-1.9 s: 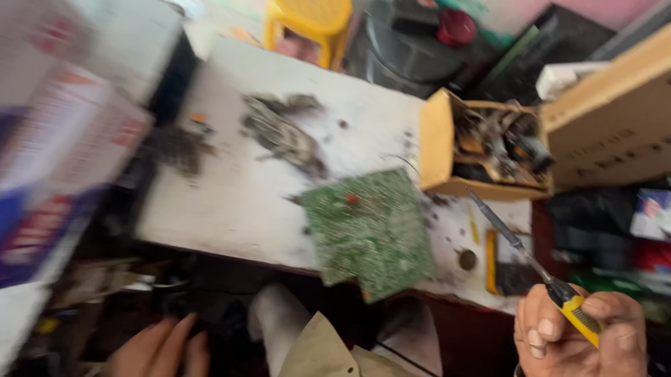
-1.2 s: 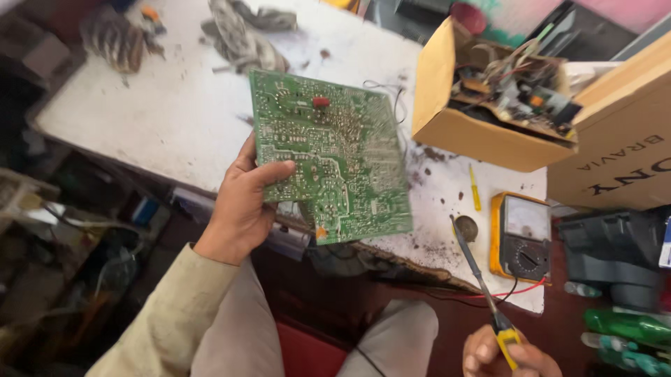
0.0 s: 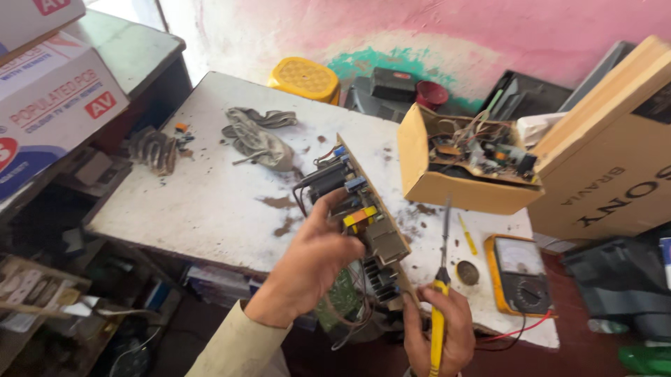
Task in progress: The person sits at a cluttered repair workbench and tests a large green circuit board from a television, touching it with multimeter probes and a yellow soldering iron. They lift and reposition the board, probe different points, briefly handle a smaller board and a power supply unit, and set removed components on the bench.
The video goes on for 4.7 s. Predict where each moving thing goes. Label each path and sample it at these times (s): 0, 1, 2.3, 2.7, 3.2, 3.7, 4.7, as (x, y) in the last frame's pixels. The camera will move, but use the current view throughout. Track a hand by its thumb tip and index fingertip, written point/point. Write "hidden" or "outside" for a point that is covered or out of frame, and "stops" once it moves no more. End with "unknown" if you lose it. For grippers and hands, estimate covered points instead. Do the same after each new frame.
large green circuit board: (369, 215) (358, 243) stops
yellow soldering iron: (441, 281) (413, 301) (428, 325) (399, 306) (392, 309) (392, 307) (408, 304)
small green circuit board: (338, 298) (317, 321) (311, 315) stops
left hand: (363, 243)/(354, 188) (328, 297)/(312, 245) (302, 277)/(308, 262) (306, 276)/(310, 264) (309, 282)/(313, 267) (308, 279)/(312, 268) (303, 280)/(312, 265)
right hand: (406, 298)/(430, 291) (393, 324)/(399, 308) (453, 344)/(440, 322) (420, 308)/(410, 304) (411, 309)/(401, 306) (409, 308)/(400, 306) (431, 304)/(418, 309)

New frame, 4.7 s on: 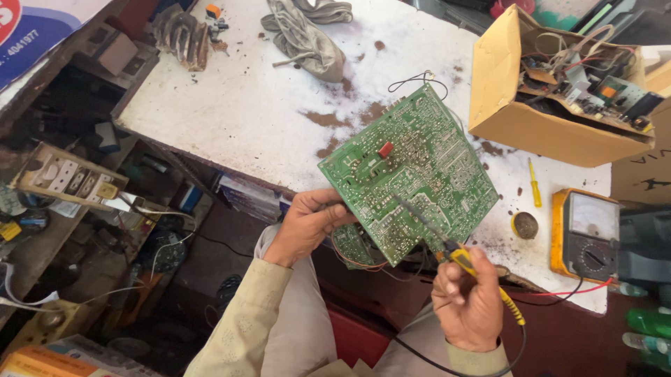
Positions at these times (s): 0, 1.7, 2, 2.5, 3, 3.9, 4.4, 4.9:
large green circuit board: (412, 173) (419, 135) stops
yellow soldering iron: (453, 249) (442, 314) (290, 276) (270, 232) (284, 266) (289, 274) (312, 286) (312, 280)
small green circuit board: (353, 245) (338, 178) stops
wooden tool drawer: hidden hidden hidden (315, 207) (334, 227) (334, 236) stops
left hand: (343, 208)/(354, 194) (318, 125)/(318, 122) (306, 289)/(310, 279) (304, 223)/(297, 217) (312, 254)/(310, 246) (321, 265)/(321, 258) (344, 278)/(346, 272) (345, 272)/(338, 257)
right hand: (480, 253)/(464, 256) (446, 337)/(450, 318) (316, 294)/(311, 270) (319, 204)/(337, 184) (340, 254)/(341, 238) (365, 208)/(365, 196) (350, 241)/(357, 239) (402, 307)/(402, 281)

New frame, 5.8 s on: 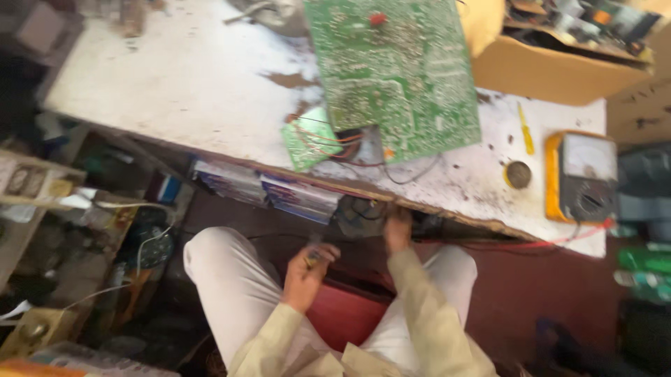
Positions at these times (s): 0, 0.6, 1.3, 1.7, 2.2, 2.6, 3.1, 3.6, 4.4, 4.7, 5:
yellow soldering iron: (312, 258) (379, 246) (376, 243) (375, 247) stops
flat metal file: (452, 281) (478, 300) (454, 233) (449, 231) (440, 229) (439, 217) (449, 245) (439, 224) stops
left hand: (335, 251)/(339, 243) (376, 256)/(375, 247) (375, 254)/(372, 237) (371, 257)/(371, 237) (364, 261)/(372, 240) stops
right hand: (387, 184)/(382, 186) (481, 309)/(464, 298) (452, 248)/(458, 228) (446, 245)/(450, 228) (438, 233)/(441, 222) (437, 229)/(440, 216) (443, 254)/(449, 241) (437, 226)/(439, 218) (436, 225)/(441, 213) stops

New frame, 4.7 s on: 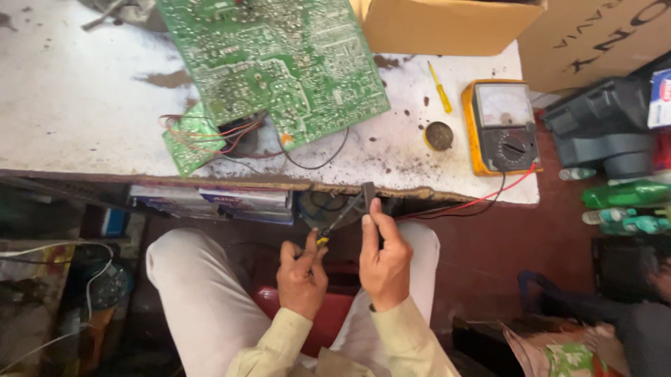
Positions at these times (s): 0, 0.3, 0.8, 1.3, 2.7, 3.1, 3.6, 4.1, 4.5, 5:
large green circuit board: (273, 52) (273, 52) (273, 52) (273, 52) (273, 52) (273, 52) (273, 52) (273, 52) (278, 49) (276, 71)
yellow soldering iron: (323, 239) (325, 238) (325, 233) (295, 262) (627, 187) (502, 181) (497, 172) (480, 170) (428, 158) (366, 141)
small green circuit board: (194, 139) (194, 139) (194, 139) (194, 139) (194, 139) (194, 139) (194, 139) (194, 139) (213, 141) (236, 176)
flat metal file: (370, 203) (370, 198) (430, 246) (333, 210) hidden hidden hidden hidden hidden hidden
left hand: (315, 254)/(317, 234) (316, 254)/(316, 231) (317, 248)/(319, 228) (293, 274)/(298, 260) (462, 328)/(454, 263) (403, 303)/(409, 279) (404, 303)/(409, 278) (222, 173)/(236, 188) (214, 60)/(221, 49) (207, 103)/(217, 90)
right hand: (366, 204)/(370, 189) (366, 202)/(371, 186) (427, 263)/(432, 246) (328, 216)/(333, 199) (658, 222)/(639, 204) (517, 190)/(514, 180) (514, 168)/(509, 174) (521, 182)/(503, 180) (454, 179)/(443, 158) (391, 152)/(380, 140)

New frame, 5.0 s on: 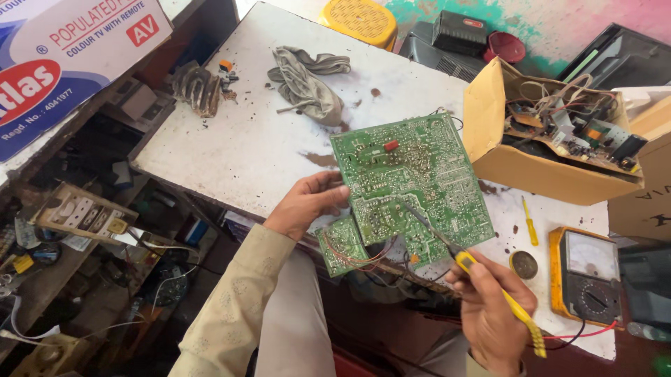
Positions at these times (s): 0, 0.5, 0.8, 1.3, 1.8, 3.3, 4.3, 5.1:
yellow soldering iron: (460, 254) (421, 223) (423, 226) (421, 228) (421, 229) (416, 235) stops
right hand: (483, 272)/(474, 257) (446, 226)/(435, 222) (447, 231)/(436, 223) (447, 233)/(433, 225) (447, 237)/(433, 227) (440, 241)/(425, 233) stops

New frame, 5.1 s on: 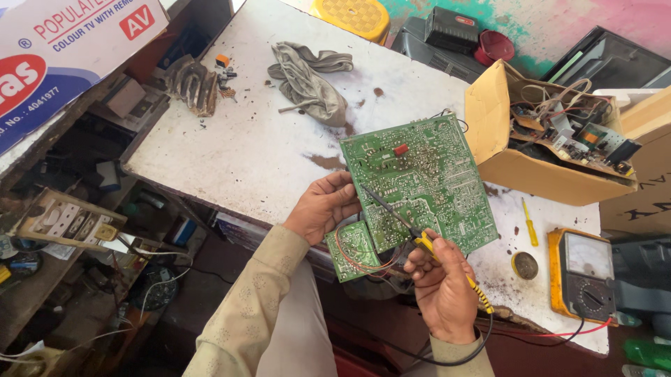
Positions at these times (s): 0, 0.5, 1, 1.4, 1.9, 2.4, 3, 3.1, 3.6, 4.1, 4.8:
yellow soldering iron: (419, 237) (420, 238) (413, 237) (425, 234) (423, 234) (423, 234) (421, 231) (420, 232) (408, 237) (412, 232) (496, 297)
left hand: (354, 185)/(364, 175) (356, 184)/(364, 174) (356, 183)/(364, 173) (354, 183)/(363, 174) (352, 183)/(364, 173) (354, 182)/(361, 176) (351, 181)/(357, 176) (351, 182)/(357, 176) (352, 181)/(358, 176) (352, 178)/(358, 172) (306, 202)/(315, 189)
right hand: (443, 244)/(428, 234) (443, 242)/(427, 234) (439, 243)/(423, 234) (450, 243)/(435, 232) (447, 242)/(433, 231) (444, 242)/(433, 230) (444, 239)/(432, 228) (443, 239)/(431, 228) (421, 249)/(418, 233) (426, 240)/(420, 226) (521, 304)/(505, 294)

